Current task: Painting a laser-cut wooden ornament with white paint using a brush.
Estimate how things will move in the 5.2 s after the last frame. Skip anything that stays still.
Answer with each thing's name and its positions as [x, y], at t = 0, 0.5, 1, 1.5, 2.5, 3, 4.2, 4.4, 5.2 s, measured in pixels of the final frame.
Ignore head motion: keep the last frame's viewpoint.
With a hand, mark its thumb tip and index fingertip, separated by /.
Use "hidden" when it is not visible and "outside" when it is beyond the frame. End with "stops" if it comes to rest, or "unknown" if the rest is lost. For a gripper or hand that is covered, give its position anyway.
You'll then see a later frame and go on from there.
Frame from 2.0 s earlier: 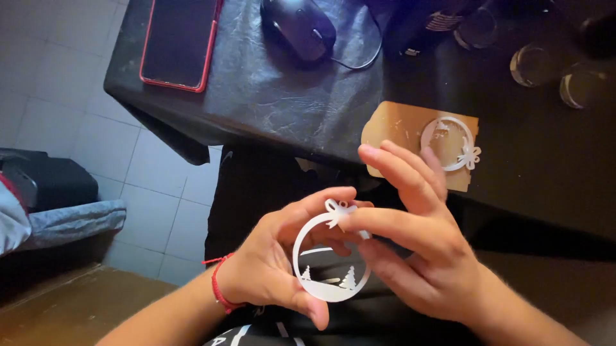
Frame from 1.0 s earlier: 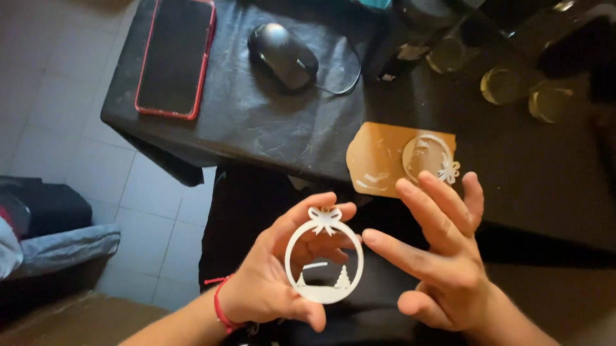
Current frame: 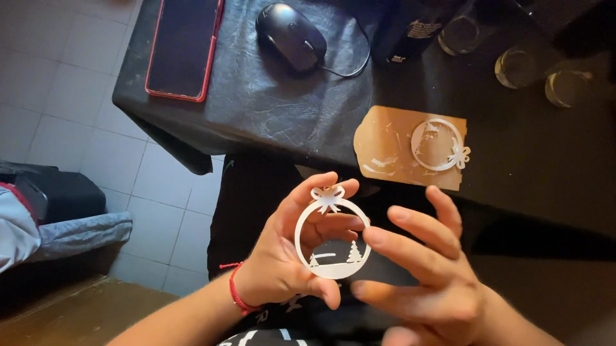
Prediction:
white ring ornament with bow and trees: [333, 236] [344, 251] [354, 260] [355, 257] [354, 257] [357, 260] [372, 264] [373, 258] [385, 259]
left hand: [325, 304]/[332, 178] [325, 313]/[351, 190] [348, 322]/[371, 206] [348, 320]/[371, 203] [345, 321]/[371, 201] [343, 318]/[372, 208] [367, 319]/[380, 210] [380, 308]/[393, 261] [366, 245]/[379, 238]
right hand: outside/[356, 297] [405, 314]/[373, 234] [365, 238]/[364, 235] [362, 236]/[375, 243] [388, 238]/[364, 229] [400, 289]/[361, 231] [402, 257]/[397, 242] [402, 251]/[395, 236] [402, 236]/[406, 238]

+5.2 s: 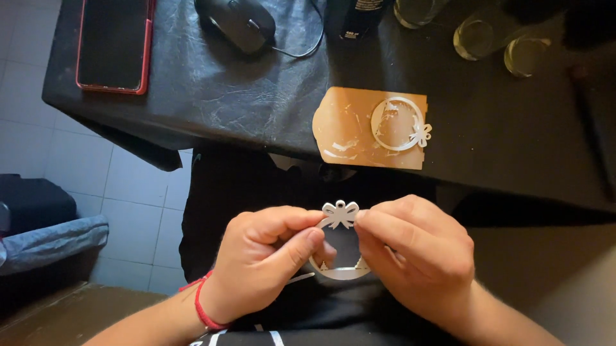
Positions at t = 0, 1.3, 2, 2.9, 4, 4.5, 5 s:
white ring ornament with bow and trees: [340, 246] [340, 243] [348, 245] [350, 252] [360, 258] [360, 235] [353, 215]
left hand: [320, 234]/[334, 225] [322, 232]/[334, 218] [325, 242]/[334, 223] [325, 233]/[339, 223] [340, 276]/[321, 219] [313, 262]/[333, 251] [334, 222]/[353, 195]
right hand: [356, 221]/[359, 223] [369, 228]/[358, 217] [378, 243]/[367, 235] [375, 222]/[350, 208] [370, 258]/[361, 227] [383, 255]/[364, 207] [399, 233]/[367, 213]

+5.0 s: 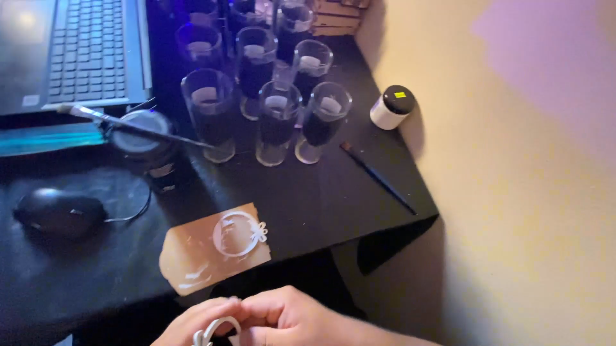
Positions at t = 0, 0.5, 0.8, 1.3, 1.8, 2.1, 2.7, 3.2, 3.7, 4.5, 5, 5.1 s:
white ring ornament with bow and trees: [219, 334] [130, 264] [133, 260] [120, 267] [128, 279] [131, 257] stops
white ring ornament with bow and trees: [238, 234] [238, 234] [238, 234] [238, 234] [238, 234] [238, 234] [238, 234] [241, 233] [240, 261] [237, 273] stops
small jar of white paint: [389, 111] [386, 109] [385, 112] [324, 206] [305, 211] [311, 210] stops
black jar lid with yellow sticker: [398, 99] [397, 98] [392, 100] [337, 200] [314, 203] [334, 187] [352, 201] stops
left hand: [222, 345]/[235, 306] [149, 288]/[101, 250] [153, 282]/[105, 246] [140, 288]/[98, 248] [147, 298]/[113, 252] [150, 282]/[111, 236] [232, 271]/[225, 226] [241, 256]/[238, 206] [262, 286]/[221, 238] [200, 293]/[197, 285] [208, 306]/[209, 305] [208, 304]/[209, 306]
right hand: [236, 338]/[213, 332] [395, 119]/[408, 80] [393, 124]/[391, 95] [336, 232]/[326, 182] [296, 227]/[303, 186] [322, 217]/[317, 162] [346, 222]/[353, 179] [294, 271]/[289, 261] [266, 258]/[259, 250] [260, 260]/[252, 254] stops

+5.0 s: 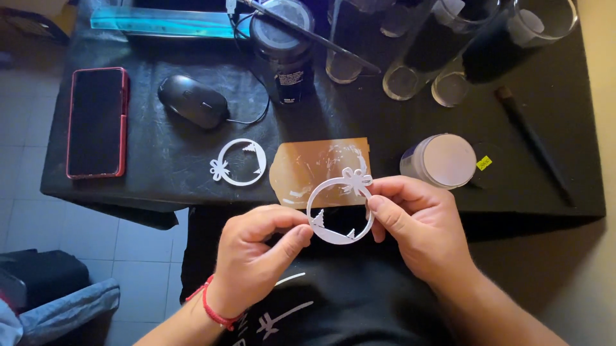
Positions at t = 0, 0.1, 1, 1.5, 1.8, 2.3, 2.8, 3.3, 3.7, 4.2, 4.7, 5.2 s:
white ring ornament with bow and trees: [341, 210] [340, 210] [352, 243] [359, 238] [339, 207] [331, 210] [329, 208] [336, 219] [338, 229] [332, 235] [326, 229] [312, 223]
left hand: [312, 231]/[311, 230] [312, 229]/[311, 231] [311, 260]/[352, 264] [323, 244]/[331, 257] [308, 231]/[320, 230] [323, 238]/[313, 248] [319, 232]/[315, 261] [326, 243]/[319, 267] [326, 253]/[317, 277] [321, 258]/[305, 278] [313, 250]/[300, 269] [299, 241]/[283, 267]
right hand: [372, 202]/[363, 192] [371, 202]/[363, 194] [362, 220]/[358, 211] [350, 215]/[333, 192] [357, 244]/[348, 233] [353, 225]/[348, 255] [344, 236]/[337, 243] [367, 211]/[358, 222] [363, 214]/[364, 223] [335, 202]/[337, 203] [339, 182]/[333, 193] [352, 188]/[339, 168]

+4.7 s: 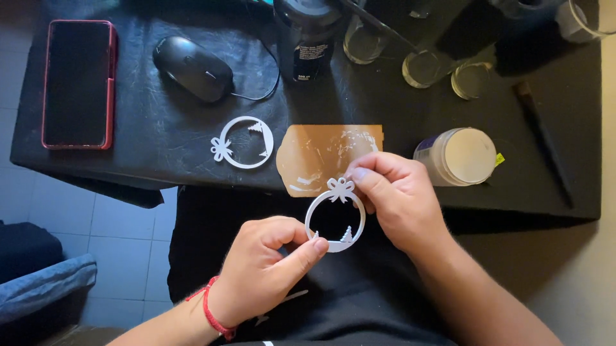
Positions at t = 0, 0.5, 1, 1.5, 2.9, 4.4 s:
white ring ornament with bow and trees: [335, 219] [320, 211] [324, 128] [327, 149] [332, 221] [329, 198]
left hand: [325, 243]/[309, 261] [309, 232]/[291, 258] [313, 153]/[311, 171] [312, 171]/[297, 197] [315, 237]/[299, 255] [307, 218]/[308, 245]
right hand: [354, 171]/[346, 182] [367, 178]/[354, 156] [360, 181]/[355, 171] [377, 199]/[371, 186] [357, 170]/[349, 203] [365, 232]/[354, 221]

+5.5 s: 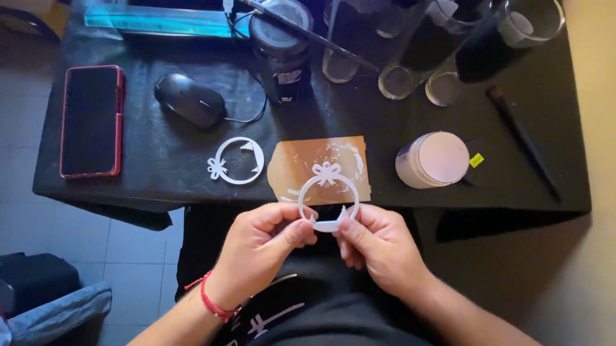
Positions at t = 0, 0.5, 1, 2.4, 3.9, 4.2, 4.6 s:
white ring ornament with bow and trees: [328, 201] [330, 205] [327, 211] [320, 163] stops
flat brush with dark blue handle and brown bristles: [525, 143] [525, 143] [525, 143] [525, 143] [547, 153] [581, 207] [602, 190]
left hand: [307, 222]/[314, 221] [320, 230]/[312, 248] [314, 234]/[305, 252] [380, 303]/[375, 251] [355, 199]/[355, 182] [402, 189]/[409, 151] [309, 185]/[309, 147]
right hand: [340, 220]/[342, 244] [352, 212]/[345, 249] [362, 189]/[358, 228] [418, 271]/[317, 242] [547, 160]/[542, 155] [585, 211]/[574, 190] [595, 204]/[582, 189]

